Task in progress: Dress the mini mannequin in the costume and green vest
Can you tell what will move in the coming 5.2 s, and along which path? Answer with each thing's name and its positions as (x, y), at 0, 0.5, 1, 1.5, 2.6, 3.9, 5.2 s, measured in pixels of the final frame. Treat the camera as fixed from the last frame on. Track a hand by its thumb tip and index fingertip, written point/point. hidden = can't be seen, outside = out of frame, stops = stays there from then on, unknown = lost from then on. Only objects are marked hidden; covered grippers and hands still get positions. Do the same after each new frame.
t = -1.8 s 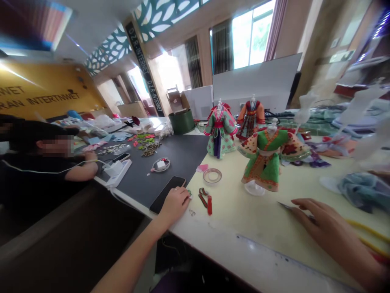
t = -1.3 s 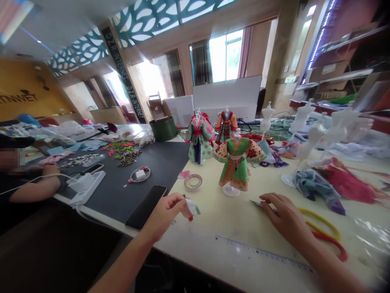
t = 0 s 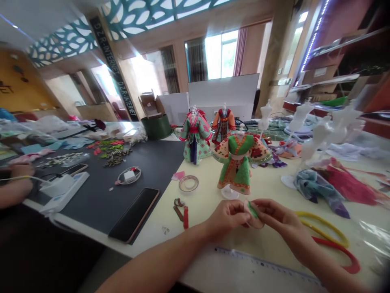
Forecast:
green and peach fabric collar piece: (253, 214) (257, 209) (251, 221) (252, 219) (244, 213) (252, 219) (248, 211)
left hand: (254, 217)/(254, 218) (257, 214)/(254, 218) (251, 207)/(249, 210) (253, 213)/(252, 214) (246, 203)/(239, 199) (255, 214)/(255, 216) (239, 194)/(236, 194)
right hand: (257, 210)/(251, 204) (264, 207)/(261, 203) (255, 217)/(250, 212) (255, 218)/(253, 218) (262, 208)/(262, 209) (255, 214)/(257, 218) (265, 205)/(263, 207)

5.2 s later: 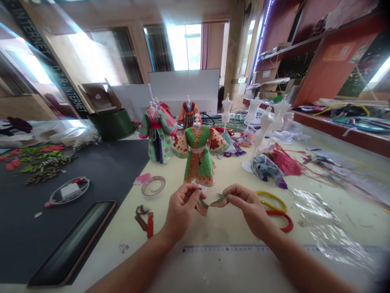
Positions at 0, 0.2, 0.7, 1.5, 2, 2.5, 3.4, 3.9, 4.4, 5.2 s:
green and peach fabric collar piece: (211, 204) (214, 219) (215, 240) (212, 229) (211, 226) (211, 225) (210, 222) stops
left hand: (202, 189)/(200, 190) (208, 198)/(206, 201) (208, 219)/(214, 217) (203, 208)/(205, 212) (206, 205)/(206, 211) (204, 208)/(208, 211) (209, 230)/(208, 208) (210, 231)/(208, 207) (204, 207)/(202, 209) (199, 202)/(203, 199)
right hand: (226, 195)/(224, 197) (227, 201)/(228, 205) (220, 220)/(223, 224) (224, 212)/(220, 212) (222, 210)/(219, 213) (222, 209)/(217, 209) (220, 208)/(218, 214) (220, 206)/(221, 209) (221, 206)/(217, 202) (221, 205)/(217, 201)

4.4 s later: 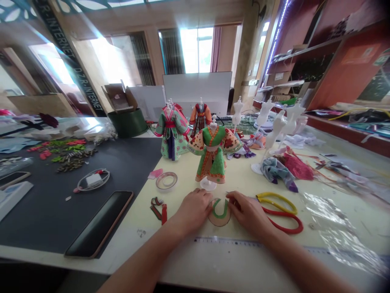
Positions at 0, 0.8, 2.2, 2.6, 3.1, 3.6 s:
left hand: (215, 203)/(212, 204) (210, 197)/(213, 195) (223, 200)/(221, 192) (221, 196)/(219, 191) (220, 201)/(219, 197) (218, 204)/(220, 200)

